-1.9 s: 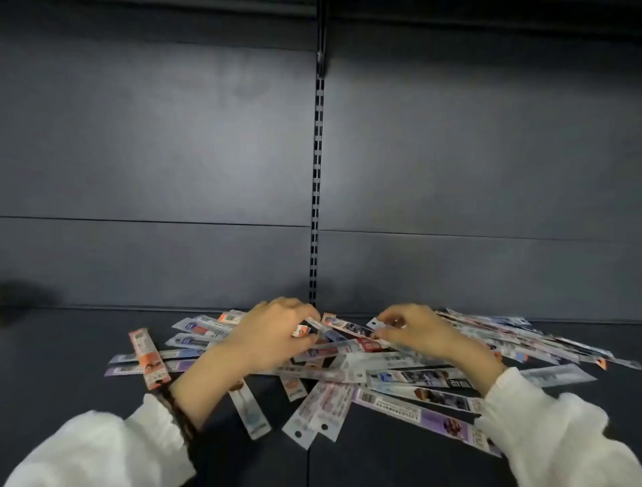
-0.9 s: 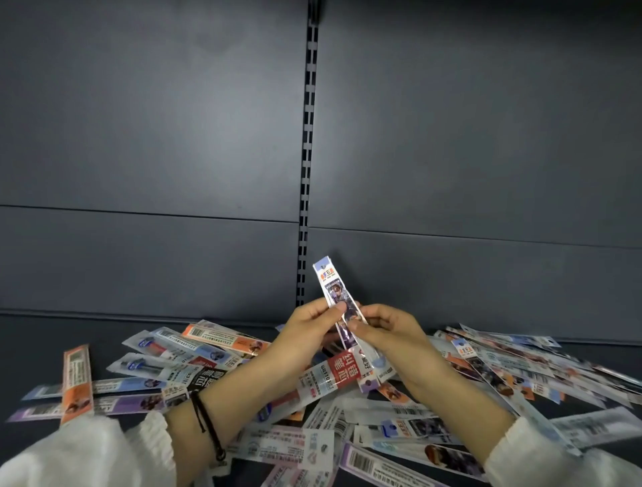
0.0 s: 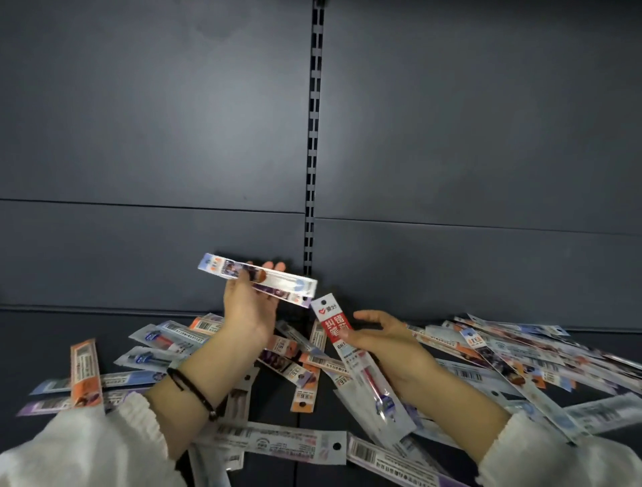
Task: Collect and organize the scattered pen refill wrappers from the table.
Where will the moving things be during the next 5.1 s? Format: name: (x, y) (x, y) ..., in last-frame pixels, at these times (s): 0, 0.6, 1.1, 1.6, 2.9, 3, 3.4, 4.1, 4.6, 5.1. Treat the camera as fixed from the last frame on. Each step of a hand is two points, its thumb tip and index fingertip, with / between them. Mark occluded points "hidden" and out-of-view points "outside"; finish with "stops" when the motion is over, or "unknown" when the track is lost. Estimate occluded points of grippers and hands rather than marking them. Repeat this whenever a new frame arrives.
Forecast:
bunch of pen refill wrappers: (258, 280) (338, 315) (348, 316) (287, 319) (305, 335) (304, 332) (325, 341) (312, 360) (318, 357) (315, 367)
red-label refill wrapper: (361, 367) (374, 305) (352, 316) (287, 318) (304, 335) (304, 332) (323, 340) (312, 365) hidden hidden
orange refill wrapper: hidden hidden hidden (353, 370) (387, 334) (398, 331) (359, 348) (323, 364) (321, 366) (311, 381)
black-label refill wrapper: hidden hidden hidden hidden (416, 294) (408, 293) (371, 301) (381, 339) (367, 329) (368, 338)
blue refill wrapper: hidden hidden hidden hidden (457, 371) (441, 369) (403, 376) (361, 348) (332, 329) (323, 331)
left hand: (246, 268)/(256, 261) (358, 281)/(367, 301) (368, 308)/(368, 284) (302, 301)/(310, 294) (319, 312)/(330, 302) (320, 311)/(331, 300) (336, 317)/(348, 325) (326, 306)/(328, 316) (340, 296)/(359, 322) (335, 311)/(343, 321)
right hand: (336, 335)/(349, 315) (368, 275)/(363, 285) (348, 281)/(344, 295) (376, 415)/(370, 363) (399, 283)/(394, 288) (394, 279)/(387, 286) (354, 288)/(352, 288) (365, 285)/(358, 292) (355, 274)/(348, 274) (368, 288)/(378, 275)

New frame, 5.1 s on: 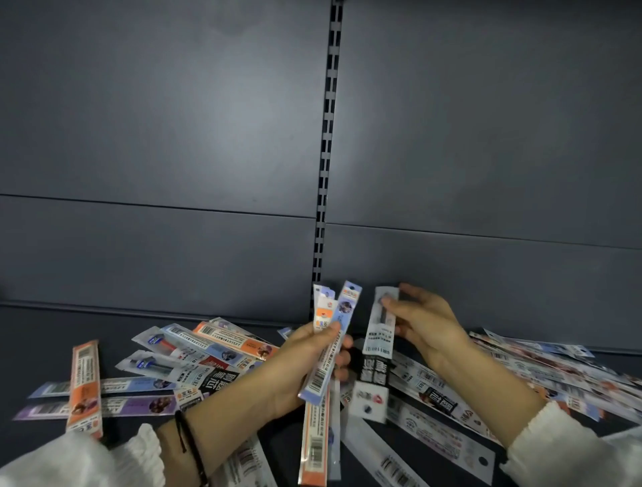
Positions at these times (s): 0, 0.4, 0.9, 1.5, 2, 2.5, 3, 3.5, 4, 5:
bunch of pen refill wrappers: (321, 382) (301, 347) (293, 342) (346, 348) (346, 363) (367, 365) (338, 352) (370, 358) (347, 348) (344, 346)
orange refill wrapper: (317, 397) (304, 361) (295, 366) hidden hidden hidden hidden hidden hidden hidden
black-label refill wrapper: (377, 351) (325, 282) (277, 309) (337, 318) (341, 335) (365, 348) hidden hidden hidden hidden
blue refill wrapper: (331, 343) (311, 326) (285, 303) hidden hidden hidden hidden hidden hidden hidden
clear barcode refill wrapper: hidden hidden hidden (415, 377) (423, 318) (383, 337) (348, 329) hidden hidden (381, 300)
red-label refill wrapper: hidden hidden hidden hidden hidden (412, 340) (417, 313) (378, 332) (346, 322) (335, 320)
left hand: (344, 323)/(352, 334) (294, 269)/(311, 289) (304, 286)/(305, 285) (312, 268)/(360, 293) (361, 309)/(369, 315) (377, 308)/(386, 311) (340, 297)/(346, 282) (381, 301)/(382, 281) (347, 288)/(357, 274) (340, 301)/(342, 287)
right hand: (380, 299)/(390, 285) (371, 296)/(380, 292) (352, 314)/(352, 314) (429, 397)/(440, 394) (439, 340)/(433, 357) (406, 362)/(396, 364) (432, 330)/(416, 328) (404, 342)/(400, 351) (406, 359)/(386, 343) (450, 313)/(416, 311)

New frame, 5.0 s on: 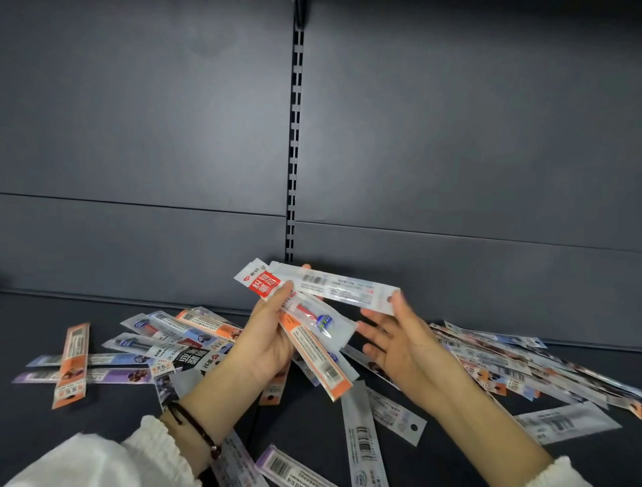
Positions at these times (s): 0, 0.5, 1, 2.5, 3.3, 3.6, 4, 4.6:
bunch of pen refill wrappers: (303, 329) (310, 354) (301, 362) (294, 335) (305, 360) (299, 352) (290, 340) (287, 338)
clear barcode refill wrapper: (334, 287) (412, 305) (315, 327) (296, 320) hidden hidden hidden hidden
red-label refill wrapper: (296, 306) (311, 326) hidden hidden hidden hidden hidden hidden
blue cartoon refill wrapper: (386, 374) (386, 374) (386, 374) (336, 307) (338, 317) (303, 324) (289, 311) (284, 308)
clear barcode refill wrapper: (363, 437) (363, 437) (363, 437) (363, 437) (363, 437) (363, 437) (363, 437) (381, 372)
left hand: (300, 288)/(305, 278) (320, 290)/(340, 294) (344, 292)/(346, 315) (301, 281)/(305, 283) (329, 290)/(366, 320) (331, 305)/(342, 306) (298, 278)/(313, 284) (290, 276)/(302, 282)
right hand: (385, 296)/(364, 297) (427, 286)/(425, 283) (350, 298)/(351, 296) (348, 322)/(348, 321) (359, 295)/(352, 302) (359, 297)/(358, 302) (362, 383)/(357, 338) (390, 361)/(385, 353)

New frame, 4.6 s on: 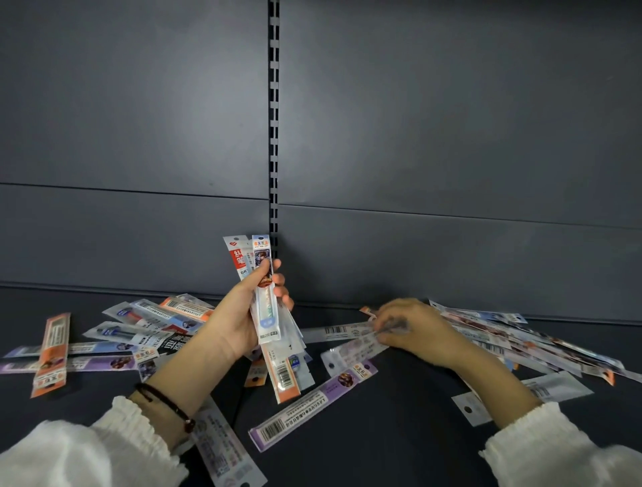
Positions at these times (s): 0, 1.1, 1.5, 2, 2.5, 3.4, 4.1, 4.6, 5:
bunch of pen refill wrappers: (271, 319) (261, 303) (262, 311) (262, 316) (277, 328) (266, 311) (273, 319) (288, 331) (312, 329)
clear barcode refill wrapper: (361, 347) (260, 286) (257, 296) (261, 297) (277, 310) hidden hidden hidden hidden
purple refill wrapper: (313, 405) (313, 405) (337, 367) (329, 354) (353, 345) (275, 289) (286, 303) (299, 313) (318, 310)
clear barcode refill wrapper: (341, 331) (341, 331) (341, 331) (341, 331) (341, 331) (340, 311) (381, 344) (367, 298) (329, 300)
left hand: (272, 258)/(285, 264) (258, 245)/(275, 249) (261, 246)/(280, 255) (264, 252)/(281, 261) (288, 269)/(302, 273) (269, 257)/(272, 263) (280, 264)/(282, 269) (301, 277)/(312, 276) (317, 279)/(331, 268)
right hand: (374, 339)/(369, 332) (338, 344)/(336, 332) (358, 338)/(364, 321) (350, 344)/(342, 343) (342, 347)/(348, 335) (333, 322)/(328, 298) (355, 335)/(373, 313) (356, 298)/(364, 286) (326, 304)/(329, 306)

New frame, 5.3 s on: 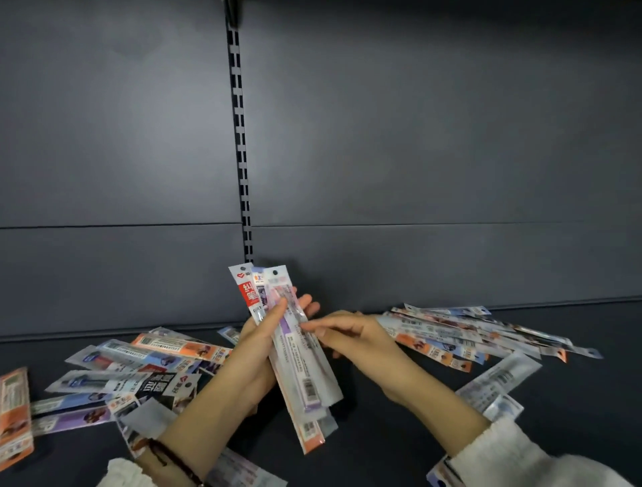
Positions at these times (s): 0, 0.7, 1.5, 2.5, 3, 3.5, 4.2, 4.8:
bunch of pen refill wrappers: (291, 351) (406, 324) (419, 335) (410, 333) (408, 333) (451, 340) (414, 328) (410, 329)
red-label refill wrapper: hidden hidden (460, 284) (420, 318) (414, 319) (456, 328) hidden hidden
orange refill wrapper: hidden hidden (458, 269) (454, 282) (479, 251) (462, 316) (406, 307) (409, 308)
clear barcode refill wrapper: hidden hidden hidden hidden hidden hidden (472, 343) (483, 280)
clear barcode refill wrapper: hidden hidden hidden hidden hidden hidden (437, 330) (460, 252)
left hand: (289, 298)/(300, 285) (402, 265)/(407, 268) (426, 287)/(418, 276) (413, 292)/(416, 287) (408, 292)/(407, 290) (451, 294)/(458, 293) (424, 278)/(403, 287) (414, 287)/(418, 285)
right hand: (317, 329)/(301, 322) (448, 331)/(447, 320) (461, 275)/(455, 268) (460, 284)/(451, 276) (492, 261)/(469, 253) (454, 288)/(452, 297) (457, 333)/(453, 322) (477, 274)/(474, 256)

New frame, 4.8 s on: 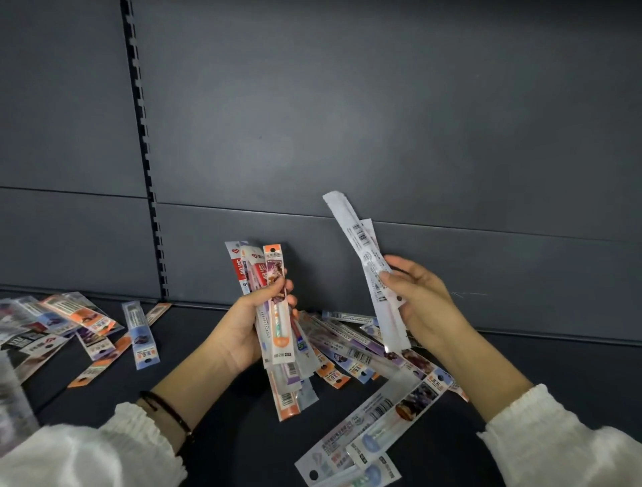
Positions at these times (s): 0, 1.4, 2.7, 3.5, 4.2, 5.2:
bunch of pen refill wrappers: (273, 326) (295, 347) (277, 340) (310, 356) (286, 344) (298, 351)
orange refill wrapper: (278, 303) (302, 317) hidden hidden hidden hidden
clear barcode refill wrapper: (384, 286) (315, 342) (276, 337) hidden hidden hidden
clear barcode refill wrapper: (363, 251) (353, 274) (279, 332) (327, 338) hidden hidden
blue cartoon refill wrapper: hidden hidden (405, 354) (356, 314) (297, 317) (311, 327)
orange cartoon refill wrapper: hidden hidden (433, 371) (433, 371) (433, 371) (356, 282)
left hand: (291, 282)/(294, 280) (310, 300)/(325, 303) (300, 304)/(312, 285) (328, 305)/(345, 310) (304, 300)/(312, 295) (313, 310)/(326, 293)
right hand: (378, 279)/(379, 258) (386, 268)/(404, 259) (391, 327)/(387, 321) (350, 284)/(343, 291) (394, 336)/(401, 334) (390, 284)/(377, 264)

